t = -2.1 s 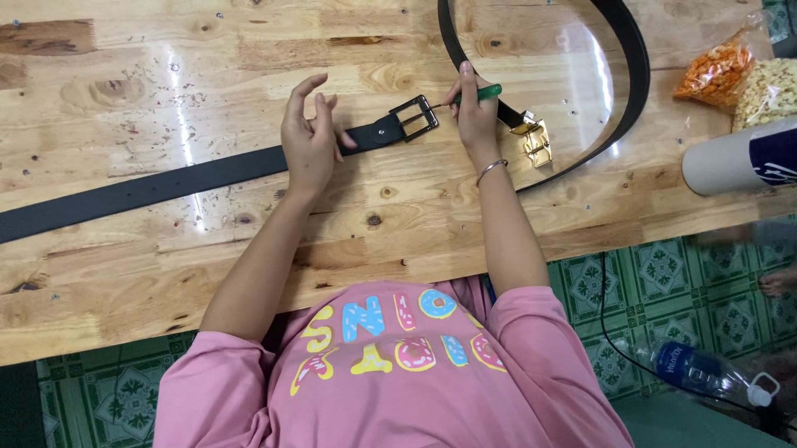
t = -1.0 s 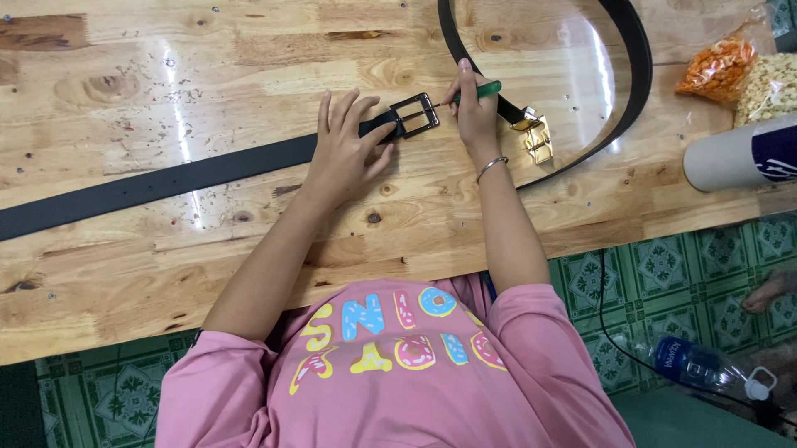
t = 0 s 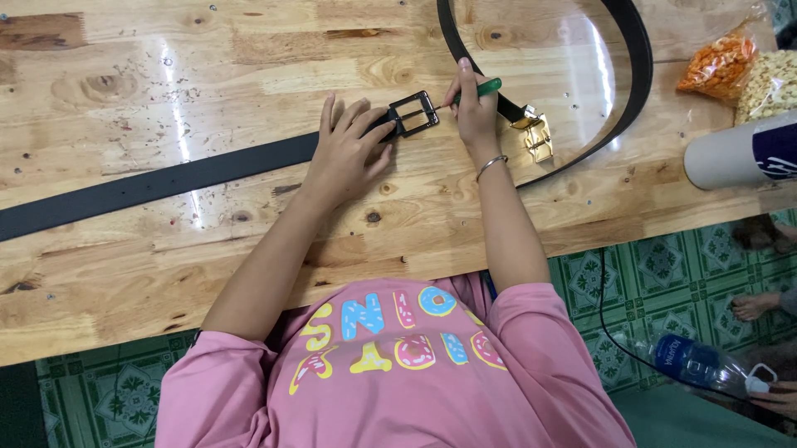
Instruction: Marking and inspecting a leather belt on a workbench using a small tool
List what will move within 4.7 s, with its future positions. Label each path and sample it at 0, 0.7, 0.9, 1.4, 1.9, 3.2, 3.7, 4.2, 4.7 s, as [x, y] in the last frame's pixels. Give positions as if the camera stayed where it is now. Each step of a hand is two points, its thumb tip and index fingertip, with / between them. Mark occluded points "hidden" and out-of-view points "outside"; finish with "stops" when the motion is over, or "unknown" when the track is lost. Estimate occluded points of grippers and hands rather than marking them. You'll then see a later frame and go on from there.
black belt with dark metal buckle: [205, 172] [197, 175] [194, 174] [186, 179] [196, 175] stops
green-handled screwdriver: [473, 92] [475, 91] [475, 92] [417, 126] [416, 132] [401, 94] [391, 95] stops
left hand: [391, 146]/[393, 126] [387, 146]/[392, 126] [387, 146]/[393, 124] [388, 141]/[350, 78] [386, 141]/[351, 78] stops
right hand: [465, 61]/[448, 104] [473, 59]/[453, 98] [467, 61]/[450, 100] [387, 110]/[391, 109] [398, 107]/[404, 132] [365, 87]/[397, 45] [387, 77]/[397, 54] [396, 69]/[392, 63] [396, 75]/[384, 71]

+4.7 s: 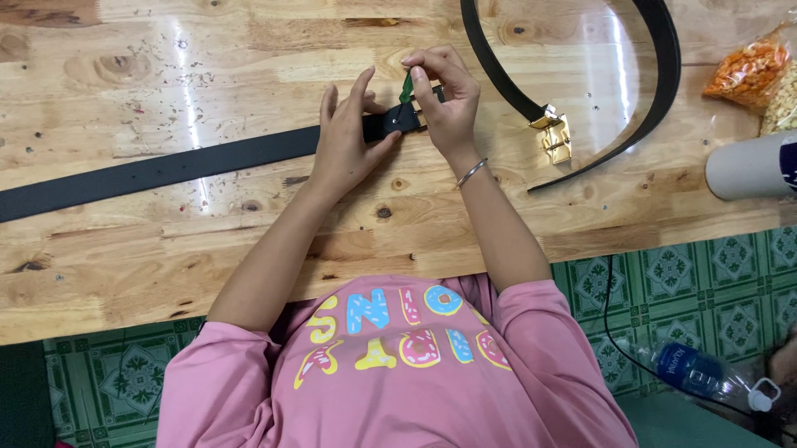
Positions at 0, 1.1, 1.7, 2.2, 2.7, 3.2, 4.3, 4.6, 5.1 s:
black belt with gold buckle: [655, 15] [655, 15] [655, 15] [655, 15] [655, 15] [655, 15] outside outside outside
green-handled screwdriver: [407, 90] [403, 87] [406, 84] [406, 84] [579, 29] [547, 28] [480, 68] [451, 164] [455, 165]
left hand: [399, 133]/[374, 70] [399, 135]/[372, 71] [398, 133]/[373, 71] [399, 134]/[373, 71] [409, 138]/[384, 101] [455, 206]/[435, 210] [401, 123]/[396, 95] [416, 133]/[410, 106] [415, 134]/[413, 106]
right hand: [415, 67]/[404, 63] [405, 74]/[392, 44] [410, 72]/[398, 51] [412, 72]/[399, 53] [571, 34]/[582, 8] [532, 15]/[526, 16] [459, 67]/[448, 61] [445, 174]/[445, 156] [456, 178]/[451, 161]

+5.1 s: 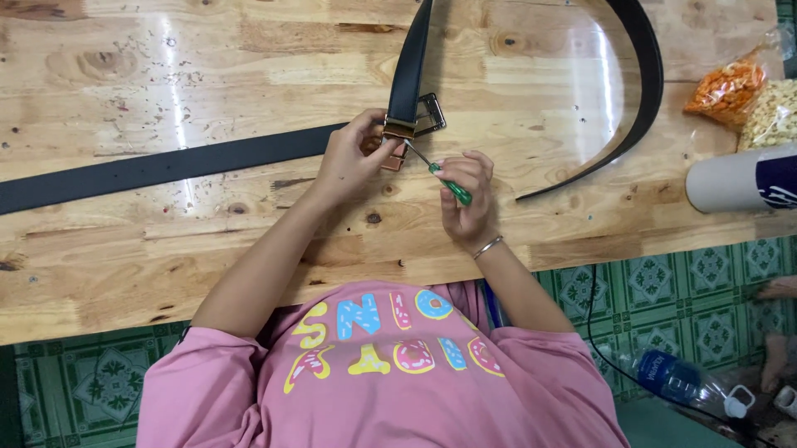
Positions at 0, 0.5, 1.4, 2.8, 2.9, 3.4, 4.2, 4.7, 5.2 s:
black belt with gold buckle: [625, 10] [634, 17] [633, 15] [485, 155] [483, 155] [466, 154] [555, 74] [495, 98] [496, 95]
green-handled screwdriver: [442, 177] [444, 170] [468, 149] [501, 240] [500, 240] [481, 234] [653, 163] [654, 163] [661, 145]
left hand: [404, 144]/[402, 116] [406, 147]/[402, 120] [399, 140]/[403, 122] [434, 307]/[438, 274] [433, 311]/[436, 276] [433, 305]/[424, 268] [405, 248]/[409, 204] [391, 249]/[400, 219] [310, 205]/[290, 147]
right hand: [443, 190]/[438, 173] [446, 179]/[445, 169] [475, 165]/[472, 156] [462, 291]/[454, 231] [463, 292]/[453, 232] [465, 283]/[438, 226] [615, 169]/[629, 159] [642, 170]/[632, 162] [642, 146]/[642, 136]

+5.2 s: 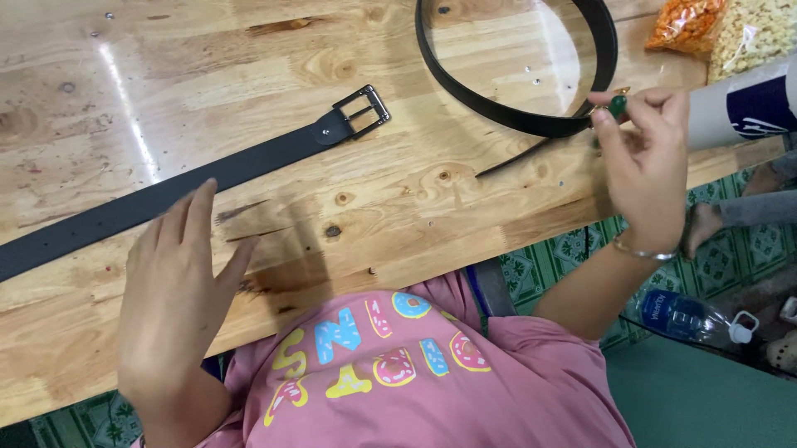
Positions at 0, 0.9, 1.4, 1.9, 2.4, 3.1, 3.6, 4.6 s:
black belt with dark metal buckle: [187, 187] [187, 187] [143, 203] [137, 207] [142, 207] [148, 204] [137, 219] [141, 223]
black belt with gold buckle: [438, 75] outside stops
green-handled screwdriver: [616, 106] [388, 193] [400, 186] [374, 147] [377, 133] [376, 127] [379, 122] [428, 96]
left hand: [251, 243]/[213, 186] [272, 242]/[242, 188] [301, 179]/[260, 137] [286, 170]/[276, 159] [281, 172]/[274, 159] [281, 170]/[278, 165] [311, 183]/[301, 157] [292, 174]/[298, 157]
right hand: [596, 111]/[596, 98] [379, 205]/[369, 190] [407, 194]/[406, 182] [384, 168]/[390, 152] [387, 145]/[391, 136] [392, 131]/[388, 122] [397, 128]/[389, 118] [434, 113]/[430, 102]

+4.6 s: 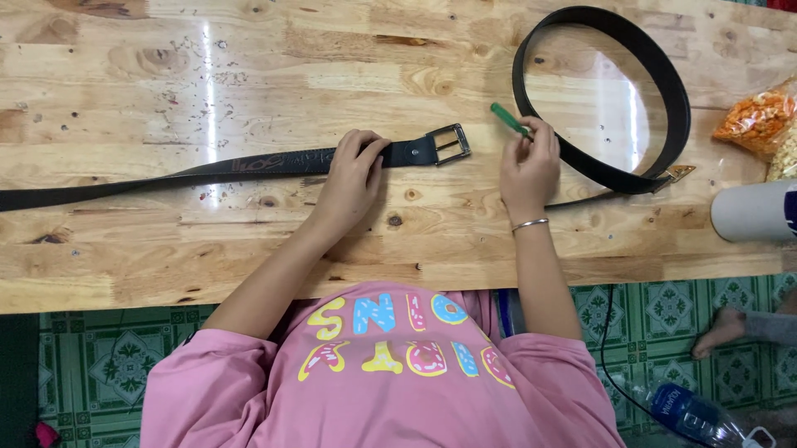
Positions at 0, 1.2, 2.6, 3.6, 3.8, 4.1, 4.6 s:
black belt with dark metal buckle: [230, 169] [209, 174] [151, 181] [138, 230] [137, 223] [140, 190] [130, 182]
green-handled screwdriver: [513, 122] [429, 146] [402, 161] [403, 163] [419, 146] [455, 128] [456, 130]
left hand: [378, 158]/[388, 144] [16, 212]/[13, 201] [63, 179]/[29, 180] unknown
right hand: [514, 138]/[514, 128] [452, 158]/[434, 139] [422, 168]/[414, 152] [423, 169]/[414, 155] [437, 158]/[428, 143] [471, 143]/[461, 124] [473, 144]/[464, 125]

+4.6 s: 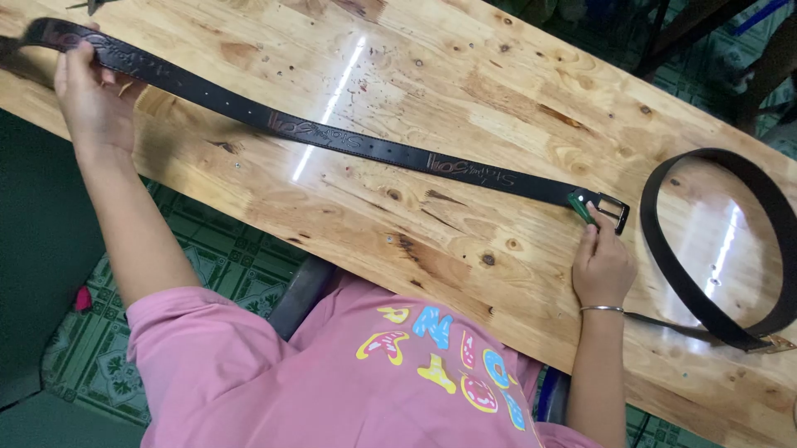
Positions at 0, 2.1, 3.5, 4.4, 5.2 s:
black belt with dark metal buckle: [318, 134] [278, 123] stops
green-handled screwdriver: [582, 209] [495, 216] [515, 209] stops
left hand: [94, 50]/[96, 42] [26, 21]/[24, 13] [186, 83]/[141, 71] [167, 102]/[135, 95] [177, 100]/[126, 99]
right hand: [593, 228]/[591, 208] [510, 230]/[502, 203] [527, 228]/[522, 204] stops

